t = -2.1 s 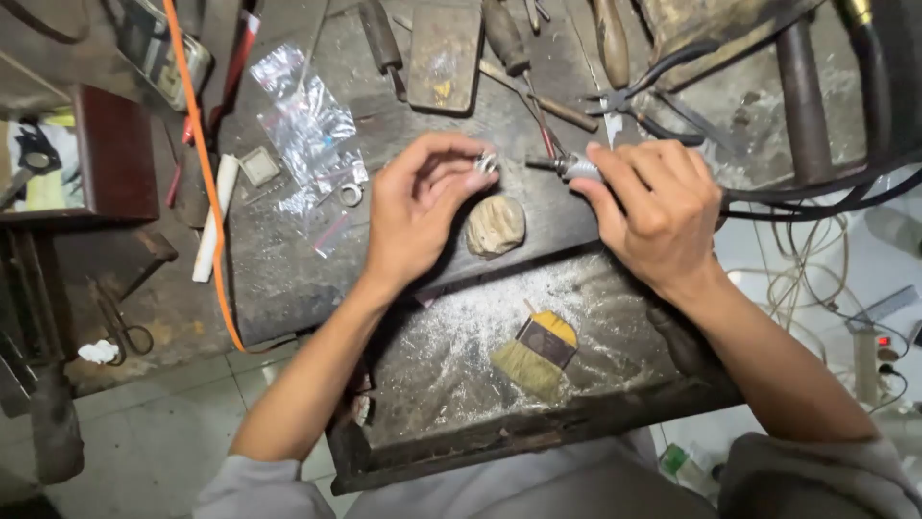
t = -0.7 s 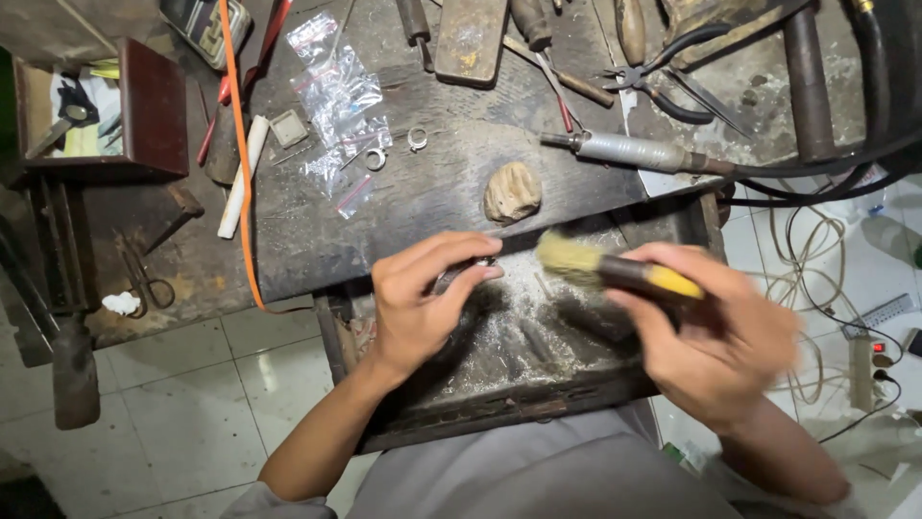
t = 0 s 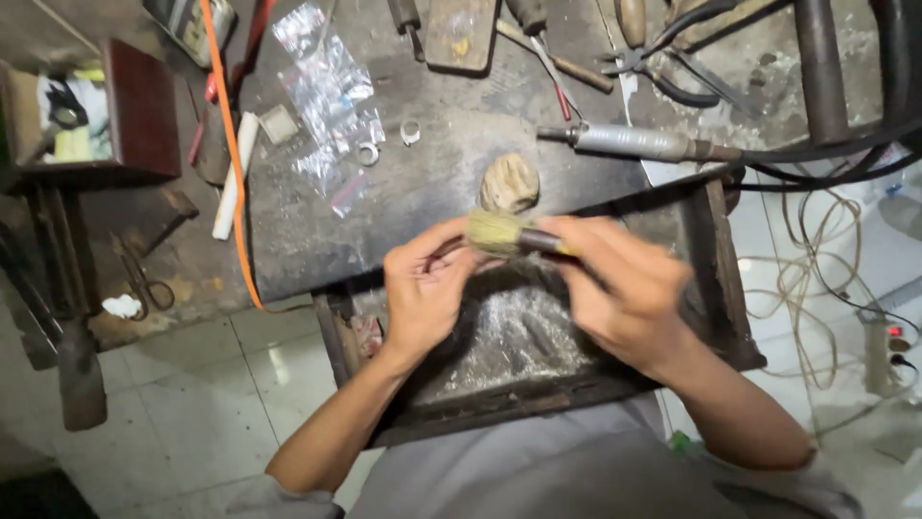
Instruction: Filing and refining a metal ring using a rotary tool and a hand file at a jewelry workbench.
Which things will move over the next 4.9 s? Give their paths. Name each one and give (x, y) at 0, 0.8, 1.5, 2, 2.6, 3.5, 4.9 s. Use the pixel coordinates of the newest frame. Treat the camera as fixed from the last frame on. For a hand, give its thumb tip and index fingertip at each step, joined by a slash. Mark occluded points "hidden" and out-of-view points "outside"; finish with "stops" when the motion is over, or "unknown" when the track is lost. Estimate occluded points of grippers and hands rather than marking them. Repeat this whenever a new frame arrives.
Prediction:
silver ring: (466, 200) (451, 141) (491, 197) (488, 194) (472, 191) (463, 196) (520, 141)
silver rotary tool handpiece: (630, 141) (630, 141) (630, 141) (630, 141) (630, 141) (630, 141) (588, 143)
yellow-handled paintbrush: (530, 238) (615, 216) (566, 198) (600, 157) (611, 167) (693, 58) (657, 29)
left hand: (486, 248)/(487, 222) (404, 155)/(464, 101) (496, 207)/(491, 183) (488, 202)/(497, 185) (477, 203)/(476, 186) (460, 204)/(466, 202) (525, 157)/(524, 123)
right hand: (569, 247)/(547, 228) (612, 236)/(661, 203) (601, 210)/(612, 180) (621, 186)/(646, 167) (634, 181)/(687, 136) (704, 69)/outside (597, 157)/(589, 133)

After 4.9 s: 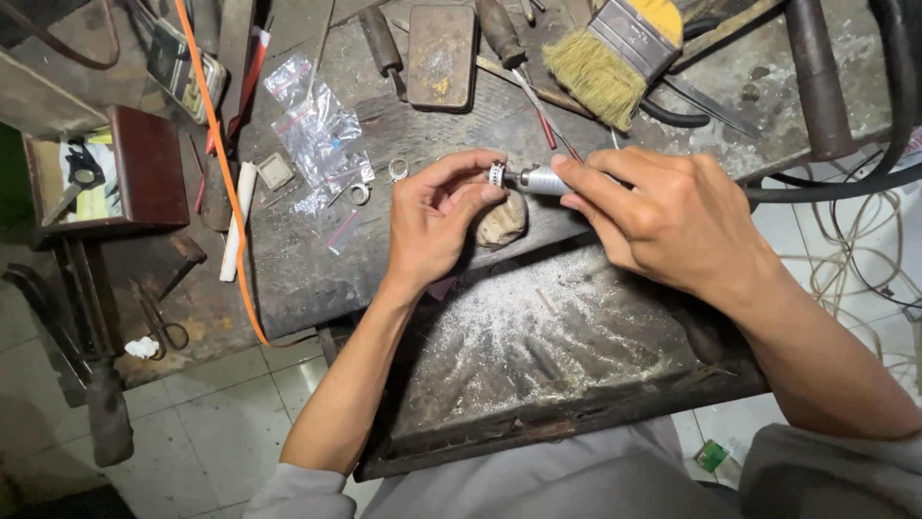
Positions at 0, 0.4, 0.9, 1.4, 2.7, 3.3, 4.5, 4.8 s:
silver ring: (496, 174) (496, 179) (494, 183) (494, 183) (496, 171) (498, 181) (486, 163) (485, 159)
silver rotary tool handpiece: (555, 182) (553, 188) (559, 189) (561, 198) (568, 195) (558, 201) (602, 175) (592, 169)
left hand: (501, 190)/(498, 157) (503, 191)/(500, 162) (500, 194)/(498, 165) (500, 192)/(498, 165) (504, 188)/(500, 151) (504, 192)/(501, 164) (491, 180)/(485, 145) (493, 183)/(481, 135)
right hand: (570, 189)/(561, 166) (563, 204)/(555, 174) (567, 203)/(566, 174) (568, 213)/(568, 182) (571, 204)/(573, 179) (560, 214)/(561, 182) (595, 183)/(601, 157) (588, 175)/(597, 152)

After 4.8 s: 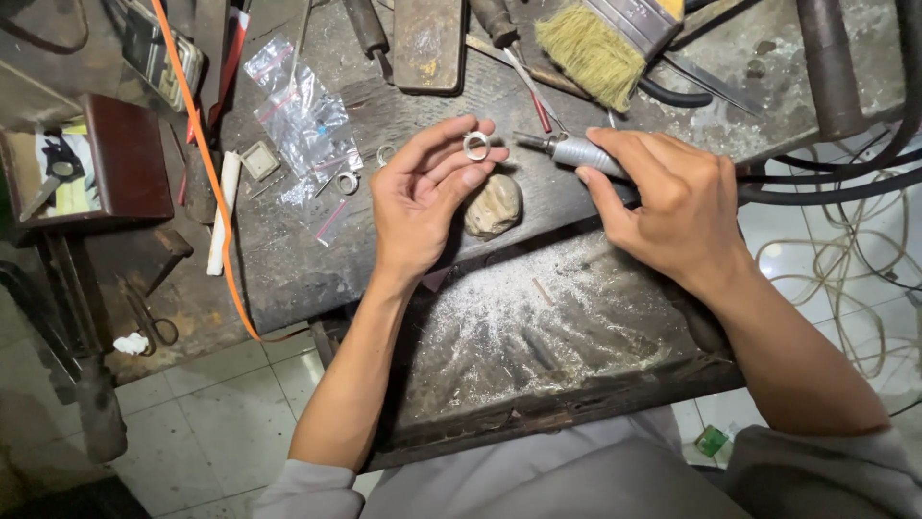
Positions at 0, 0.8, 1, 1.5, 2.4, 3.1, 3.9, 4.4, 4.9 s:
silver ring: (475, 146) (453, 151) (445, 146) (393, 210) (369, 196) stops
silver ring: (347, 182) (347, 182) (347, 182) (346, 182) (343, 184) (355, 197) (423, 220) (428, 220) (438, 205)
silver rotary tool handpiece: (586, 154) (580, 160) (577, 161) (575, 164) (575, 165) (561, 138) (561, 138) (587, 113) (526, 75)
hand file with wooden handle: (487, 50) (487, 50) (487, 50) (487, 50) (487, 50) (486, 51) outside (566, 74) (527, 34)
left hand: (483, 171)/(470, 120) (451, 158)/(450, 138) (431, 153)/(445, 132) (397, 224)/(361, 163) (344, 198)/(333, 166) (356, 207)/(347, 181) (425, 239)/(405, 207) (424, 236)/(406, 204) (439, 222)/(423, 185)
right hand: (583, 161)/(592, 136) (567, 167)/(583, 138) (565, 169)/(583, 139) (564, 173)/(582, 141) (565, 179)/(578, 143) (559, 89)/(555, 82) outside (596, 147)/(615, 111) (571, 109)/(559, 86)

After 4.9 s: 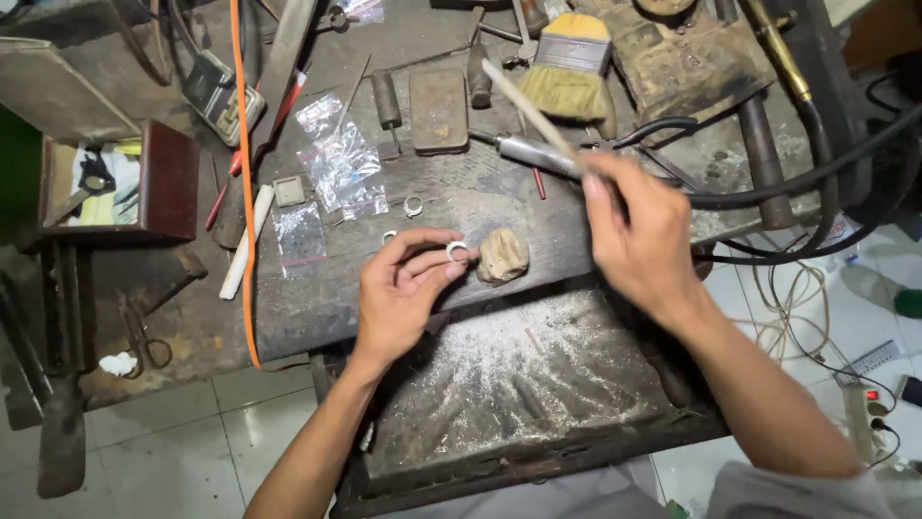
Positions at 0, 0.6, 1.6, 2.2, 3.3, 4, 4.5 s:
silver ring: (457, 252) (522, 258) (519, 265) hidden hidden hidden hidden
hand file with wooden handle: (545, 125) (548, 284) (522, 254) (515, 248) (528, 267) (532, 278) (535, 279)
left hand: (462, 266)/(451, 233) (532, 269)/(513, 266) (520, 266)/(514, 262) stops
right hand: (583, 184)/(574, 167) (575, 340)/(571, 315) (560, 306)/(541, 279) (552, 305)/(533, 277) (565, 320)/(547, 294) (564, 332)/(550, 307) (570, 334)/(553, 307)

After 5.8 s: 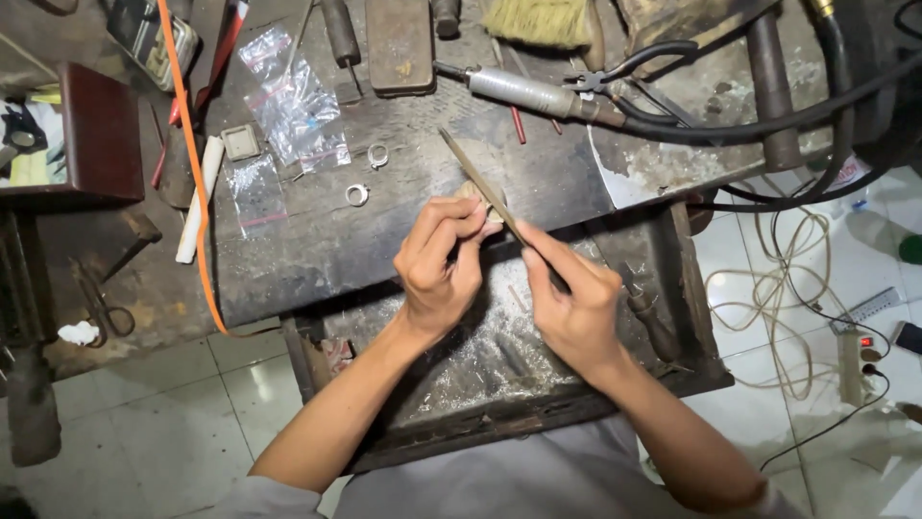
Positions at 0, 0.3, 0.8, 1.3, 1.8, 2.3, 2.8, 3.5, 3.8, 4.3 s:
hand file with wooden handle: (490, 195) (505, 225) (476, 178) (487, 193) (504, 229) (508, 233) (489, 200) (511, 239) (496, 216) (511, 234)
right hand: (528, 249)/(513, 223) (539, 281)/(525, 256) (523, 243)/(506, 217) (528, 255)/(511, 229) (542, 282)/(525, 256) (545, 285)/(531, 260) (534, 256)/(517, 228) (542, 292)/(530, 273) (533, 273)/(521, 256) (539, 284)/(530, 266)

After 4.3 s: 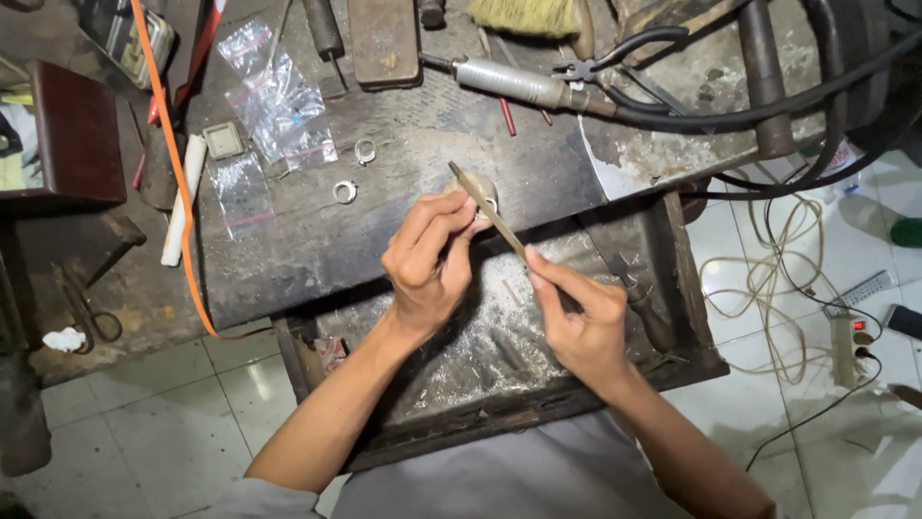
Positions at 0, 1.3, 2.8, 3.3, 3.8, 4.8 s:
hand file with wooden handle: (503, 228) (478, 180) (489, 202) (480, 180) (495, 218) (466, 162)
right hand: (532, 278)/(522, 260) (518, 237)/(507, 218) (528, 259)/(519, 241) (517, 240)/(507, 222) (526, 270)/(518, 253) (507, 226)/(499, 205)

